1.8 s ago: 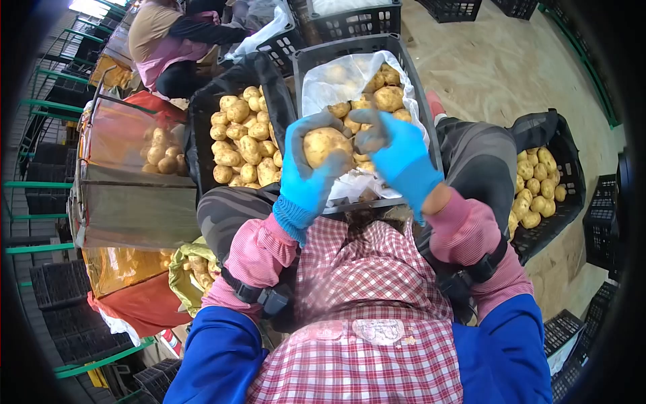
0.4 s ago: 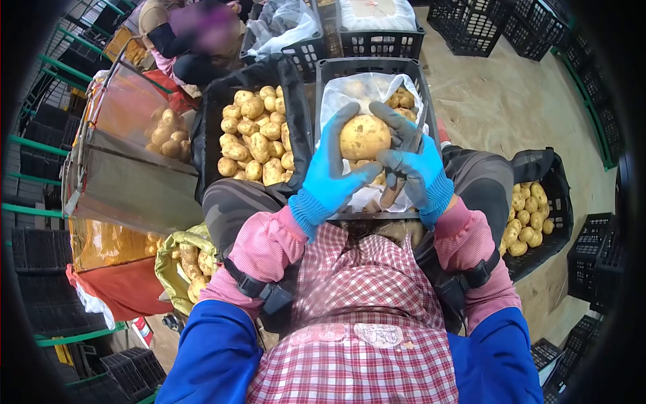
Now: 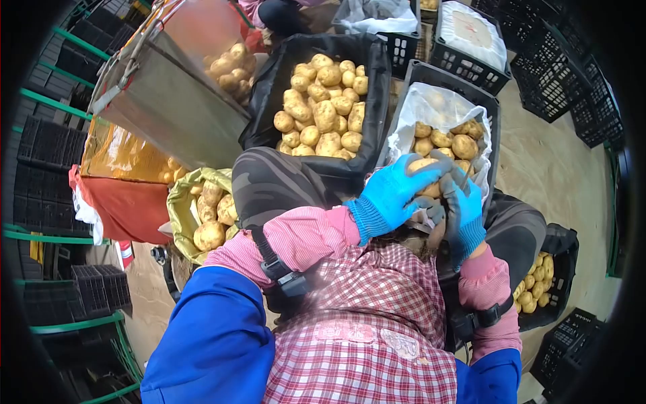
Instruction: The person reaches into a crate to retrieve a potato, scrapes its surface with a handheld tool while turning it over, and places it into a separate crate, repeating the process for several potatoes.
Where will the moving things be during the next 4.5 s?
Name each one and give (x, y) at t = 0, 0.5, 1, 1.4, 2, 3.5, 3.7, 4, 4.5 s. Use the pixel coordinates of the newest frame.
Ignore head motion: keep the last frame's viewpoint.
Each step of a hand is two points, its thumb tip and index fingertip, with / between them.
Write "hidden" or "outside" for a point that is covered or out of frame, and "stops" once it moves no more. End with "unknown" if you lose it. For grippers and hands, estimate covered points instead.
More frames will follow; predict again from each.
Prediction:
wooden-handled knife: (440, 224) (526, 182) (544, 188) (478, 218) hidden (530, 190) (516, 194) (504, 190) (495, 179)
round speckled potato: hidden (448, 150) (451, 163) (551, 166) (473, 146) hidden hidden hidden hidden
oval yellow potato: hidden (440, 158) (440, 158) hidden hidden (441, 145) (466, 127) (463, 141) (458, 145)
left hand: (423, 204)/(442, 167) (372, 109)/(379, 93) (446, 177)/(433, 152) (495, 119)/(496, 112) (447, 143)/(445, 127) (451, 146)/(445, 141) (475, 115)/(475, 132) (471, 159)/(469, 127) (477, 146)/(463, 121)
right hand: (442, 173)/(435, 158) (538, 145)/(524, 138) (557, 161)/(541, 152) (508, 154)/(474, 159) (469, 176)/(474, 139) (545, 148)/(537, 140) (523, 143)/(513, 133) (492, 167)/(497, 121) (467, 170)/(482, 129)

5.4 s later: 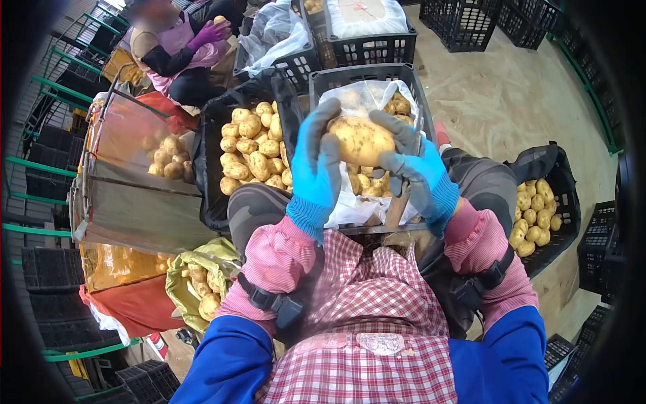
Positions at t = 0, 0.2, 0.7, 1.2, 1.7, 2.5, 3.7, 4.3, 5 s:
wooden-handled knife: (406, 187) (403, 184) (391, 196) (407, 178) (393, 198) (543, 213) (426, 205) (399, 194) (410, 191)
oval yellow potato: (360, 141) (357, 142) (346, 151) (356, 142) (351, 148) (559, 150) hidden hidden hidden
left hand: (343, 136)/(328, 102) (370, 163)/(333, 108) (299, 131)/(318, 122) (340, 146)/(332, 121) (371, 173)/(332, 118) (449, 139)/(441, 120) (351, 164)/(355, 97) (334, 126)/(338, 86) (358, 145)/(354, 117)
right hand: (384, 153)/(375, 125) (380, 162)/(376, 115) (374, 171)/(363, 132) (380, 168)/(374, 111) (381, 166)/(368, 129) (550, 182)/(549, 159) (404, 123)/(381, 125) (403, 133)/(377, 132) (416, 121)/(405, 126)

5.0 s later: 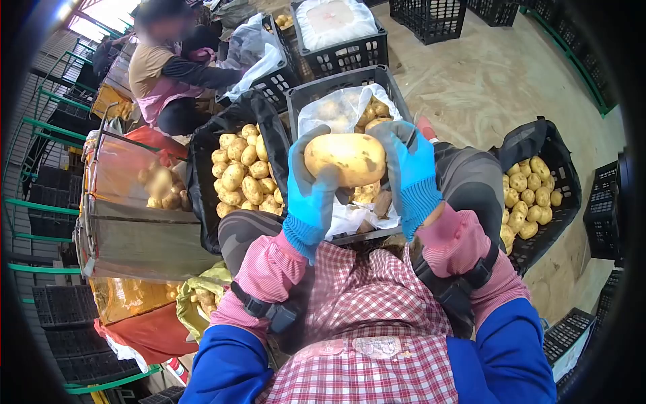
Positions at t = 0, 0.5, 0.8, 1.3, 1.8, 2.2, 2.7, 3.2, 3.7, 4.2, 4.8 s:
wooden-handled knife: (386, 197) (390, 188) (386, 186) (371, 184) (370, 206) (439, 231) (553, 237) (535, 205) (392, 192) (351, 177) (365, 172)
long blotchy potato: (345, 160) (347, 155) (333, 148) (319, 159) (324, 155) (421, 145) hidden hidden hidden hidden hidden
oval blotchy potato: hidden hidden hidden hidden hidden hidden (405, 173) (403, 176) (323, 149) (312, 142) (322, 139)
left hand: (320, 163)/(319, 133) (358, 180)/(318, 142) (345, 177)/(292, 109) (267, 140)/(291, 125) (319, 161)/(300, 126) (339, 164)/(344, 148) (369, 171)/(363, 161) (403, 183)/(404, 170) (302, 132)/(332, 156) (273, 131)/(300, 134) (320, 176)/(295, 118)
right hand: (380, 127)/(373, 133) (385, 122)/(379, 120) (366, 146)/(357, 121) (336, 184)/(341, 126) (341, 188)/(340, 134) (444, 184)/(415, 143) (555, 205)/(555, 196) (544, 172)/(536, 164) (350, 132)/(341, 134) (335, 133)/(319, 133) (336, 162)/(334, 112)

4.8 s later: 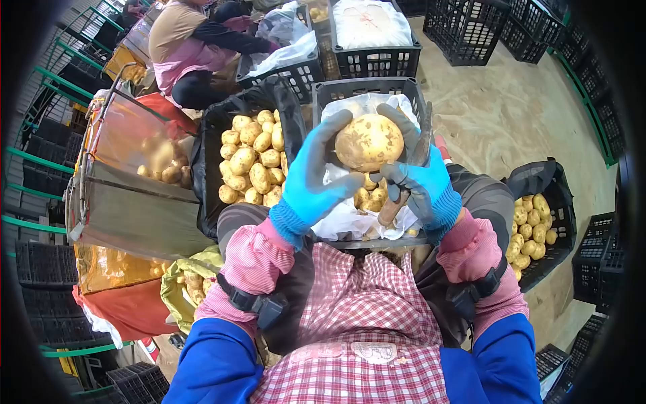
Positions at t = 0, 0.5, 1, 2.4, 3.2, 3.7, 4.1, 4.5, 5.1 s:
wooden-handled knife: (406, 184) (392, 197) (397, 186) (384, 197) (374, 203) (382, 214) (400, 196) (376, 171) (392, 185)
oval blotchy potato: (368, 142) (357, 154) (351, 161) (316, 155) (314, 166) (324, 177) (314, 160) (319, 173) (331, 173)
left hand: (363, 180)/(344, 114) (323, 140)/(330, 132) (309, 130)/(327, 135) (313, 166)/(307, 124) (313, 180)/(305, 133) (312, 186)/(323, 141) (313, 176)/(310, 137) (331, 179)/(323, 146) (349, 189)/(331, 149)
right hand: (384, 168)/(382, 117) (372, 178)/(368, 130) (366, 195)/(366, 132) (362, 196)/(352, 195) (357, 217)/(344, 222) (367, 231)/(361, 260) (389, 158)/(355, 172) (373, 172)/(365, 154) (362, 179)/(351, 150)

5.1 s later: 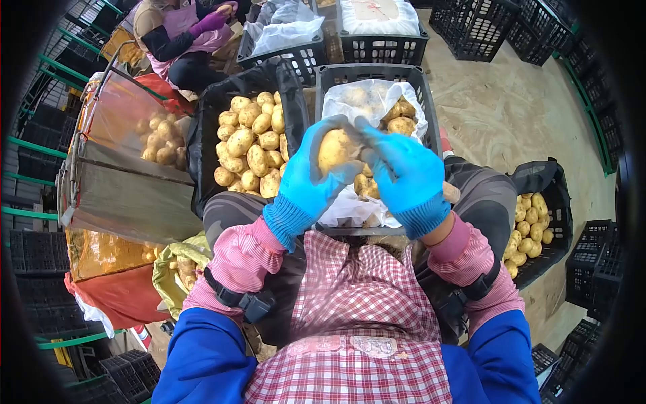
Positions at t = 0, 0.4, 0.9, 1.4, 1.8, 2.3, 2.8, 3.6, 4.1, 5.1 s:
wooden-handled knife: (404, 170) (392, 180) (400, 184) (406, 163) (396, 176) (414, 163) (479, 144) (407, 140) (400, 145) (414, 186)
oval blotchy potato: (339, 154) (330, 159) (332, 155) (332, 158) (325, 156) (93, 84) hidden hidden hidden hidden
large yellow potato: (401, 127) (401, 127) (401, 127) (401, 127) (401, 127) (403, 124) (405, 122) (376, 154) (351, 158) (370, 177)
left hand: (359, 171)/(340, 128) (343, 171)/(336, 137) (310, 132)/(331, 128) (288, 124)/(339, 129) (289, 128)/(336, 132) (104, 89)/(104, 82) (398, 138)/(402, 128) (313, 124)/(364, 137) (302, 140)/(352, 149) (327, 143)/(363, 152)
right hand: (372, 161)/(362, 130) (361, 183)/(347, 150) (364, 186)/(348, 157) (382, 149)/(376, 121) (365, 176)/(351, 146) (407, 169)/(398, 148) (497, 113)/(481, 112) (405, 147)/(406, 123) (393, 150)/(389, 133) (374, 199)/(385, 141)

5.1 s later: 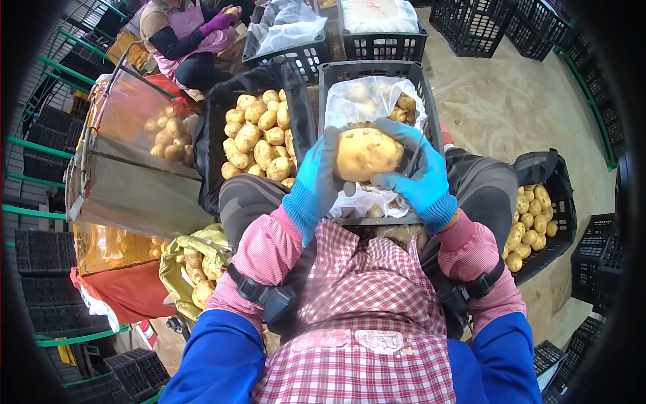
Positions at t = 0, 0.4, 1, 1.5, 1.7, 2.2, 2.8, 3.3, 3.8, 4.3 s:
wooden-handled knife: (412, 167) (409, 178) (471, 197) (539, 239) (554, 186) (414, 106) (399, 118) (407, 152) (426, 138) (533, 248)
large yellow potato: (367, 154) (366, 139) (471, 125) (530, 210) hidden hidden hidden hidden hidden hidden
plump spotted potato: hidden hidden hidden (390, 150) (386, 146) (371, 109) (356, 134) (361, 119) (397, 127) hidden
left hand: (328, 127)/(363, 137) (372, 175)/(333, 108) (372, 163)/(368, 134) (372, 163)/(377, 148) (386, 166)/(393, 147) (358, 128)/(370, 89) (339, 130)/(353, 118) (377, 152)/(335, 86) (357, 93)/(374, 91) (387, 151)/(386, 138)
right hand: (374, 179)/(383, 125) (388, 156)/(393, 114) (501, 139)/(488, 123) (556, 213)/(553, 206) (570, 162)/(567, 147) (415, 112)/(410, 80) (387, 122)/(389, 104) (380, 136)/(372, 104) (407, 157)/(429, 110) (544, 226)/(540, 215)

